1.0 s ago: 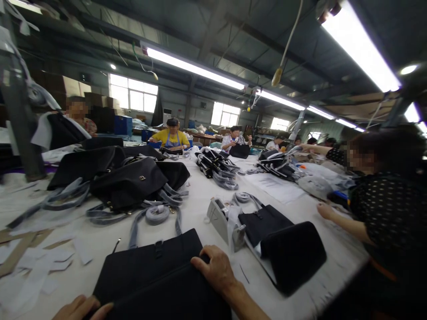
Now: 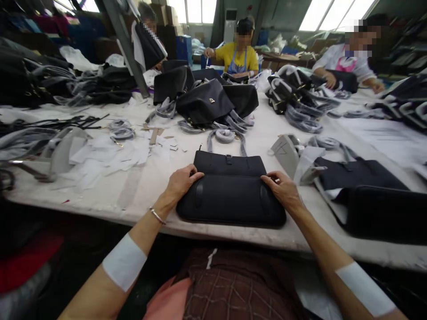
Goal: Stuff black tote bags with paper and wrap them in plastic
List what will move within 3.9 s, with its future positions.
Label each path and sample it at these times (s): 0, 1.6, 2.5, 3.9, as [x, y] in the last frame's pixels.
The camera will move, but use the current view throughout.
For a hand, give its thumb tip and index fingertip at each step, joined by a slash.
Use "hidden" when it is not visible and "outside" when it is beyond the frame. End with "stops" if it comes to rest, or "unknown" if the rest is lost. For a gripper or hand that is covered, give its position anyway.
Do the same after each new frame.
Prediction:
black tote bag: [231, 191] [232, 165] [235, 173] [227, 172]
left hand: [203, 172]/[197, 173] [203, 154]/[194, 145] [211, 163]/[209, 155] [241, 185]/[243, 169]
right hand: [264, 174]/[268, 177] [263, 155]/[266, 167] [224, 181]/[221, 164] [289, 170]/[287, 169]

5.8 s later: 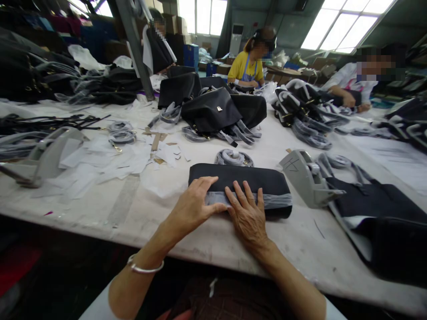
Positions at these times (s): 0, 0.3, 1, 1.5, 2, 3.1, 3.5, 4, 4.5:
black tote bag: [240, 188] [241, 190] [240, 191] [238, 194] [245, 195] [248, 194] stops
white tissue paper strip: [163, 185] [163, 185] [163, 185] [163, 185] [165, 186] [145, 225] [211, 246] [149, 257] [194, 246]
left hand: [223, 203]/[218, 178] [207, 199]/[208, 192] [201, 189]/[199, 182] [192, 186]/[190, 186] [183, 191]/[182, 189] [191, 201]/[195, 211] [195, 194]/[204, 190] [177, 189]/[186, 194] [180, 190]/[187, 195]
right hand: [227, 205]/[225, 189] [225, 206]/[225, 189] [224, 212]/[223, 193] [214, 217]/[206, 195] [212, 217]/[205, 195] [211, 216]/[205, 194] [209, 218]/[206, 195] [207, 224]/[206, 195] [209, 220]/[206, 195]

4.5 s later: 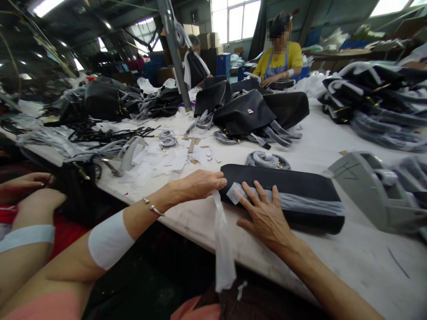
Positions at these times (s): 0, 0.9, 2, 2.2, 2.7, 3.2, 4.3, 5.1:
white tissue paper strip: [286, 202] [286, 201] [312, 207] [310, 206] [298, 203] [296, 204] [294, 202] [310, 206]
white tissue paper strip: [223, 240] [252, 257] [270, 197] [267, 195] [253, 200] [252, 201] [252, 202] [259, 200]
left hand: [212, 185]/[217, 191] [234, 210]/[239, 213] [244, 197]/[240, 195] [244, 201]/[241, 199] [232, 181]/[229, 184] [234, 186]/[229, 186] [234, 195]/[231, 198] [227, 189]/[228, 194]
right hand: [238, 218]/[235, 194] [240, 214]/[235, 194] [243, 212]/[249, 191] [248, 208]/[254, 191] [264, 198]/[255, 192] [263, 201]/[254, 193] [262, 202]/[254, 193] [275, 196]/[262, 193]

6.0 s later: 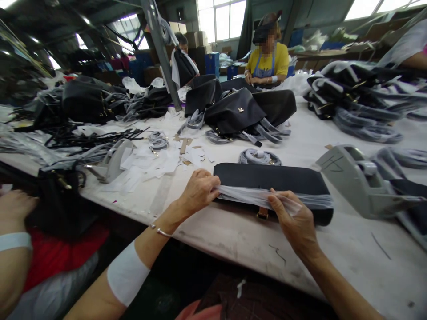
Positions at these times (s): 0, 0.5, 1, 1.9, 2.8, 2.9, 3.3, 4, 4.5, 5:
black tote bag: [273, 192] [272, 193] [274, 192] [271, 185] [265, 183] [266, 183] [261, 184] stops
white tissue paper strip: [255, 197] [251, 198] [252, 198] [256, 195] [249, 188] [251, 189] [248, 188] [248, 189] [257, 190] [255, 188]
left hand: [221, 192]/[217, 189] [219, 196]/[205, 183] [220, 192]/[211, 188] [220, 190]/[213, 181] [283, 208]/[286, 191] [281, 209]/[284, 191] [281, 214]/[283, 191] [280, 216]/[286, 193] [280, 219]/[290, 196] [279, 218]/[290, 196]
right hand: [270, 196]/[269, 199] [273, 197]/[272, 202] [271, 205]/[270, 206] [293, 202]/[296, 211] [289, 190]/[299, 198] [300, 184]/[308, 194] [297, 197]/[301, 203] [300, 191]/[305, 193] [332, 189]/[332, 194] [323, 204]/[315, 190]

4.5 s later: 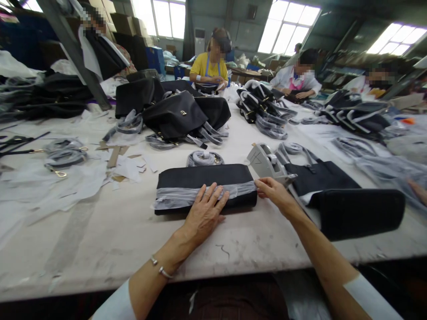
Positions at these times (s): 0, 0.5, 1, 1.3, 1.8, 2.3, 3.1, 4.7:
black tote bag: [206, 188] [204, 188] [202, 189] [201, 189] [201, 189] [200, 190] [204, 189] [198, 184]
left hand: [225, 217]/[230, 194] [224, 216]/[229, 194] [223, 213]/[229, 193] [222, 212]/[229, 193] [223, 212]/[229, 193] [222, 211]/[229, 193] [222, 212]/[230, 193] [223, 207]/[232, 194]
right hand: [256, 181]/[257, 184] [251, 195]/[246, 184] [299, 168]/[296, 167] [279, 165]/[277, 172] [258, 176]/[271, 166] [273, 164]/[274, 170] [277, 188]/[281, 194] [271, 158]/[274, 165]

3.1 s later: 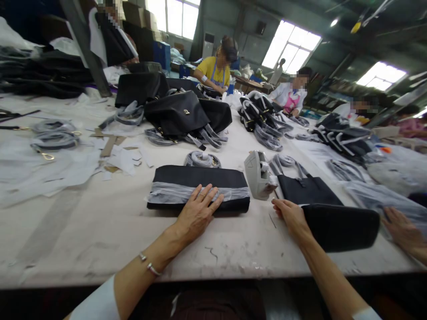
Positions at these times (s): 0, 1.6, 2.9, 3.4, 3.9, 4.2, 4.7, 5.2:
black tote bag: [199, 188] [194, 182] [199, 187] [199, 187] [202, 186] [203, 188] [205, 189] [209, 191]
left hand: [215, 213]/[224, 195] [216, 208]/[226, 196] [215, 213]/[229, 199] [217, 220]/[225, 196] [218, 222]/[223, 196] [222, 222]/[222, 194] [162, 184]/[160, 172] [153, 196]/[158, 192]
right hand: [270, 194]/[272, 200] [267, 164]/[268, 172] [237, 198]/[241, 202] [222, 195]/[230, 194] [244, 185]/[249, 177] [214, 173]/[215, 163] [212, 175]/[215, 167] [216, 171]/[217, 167]

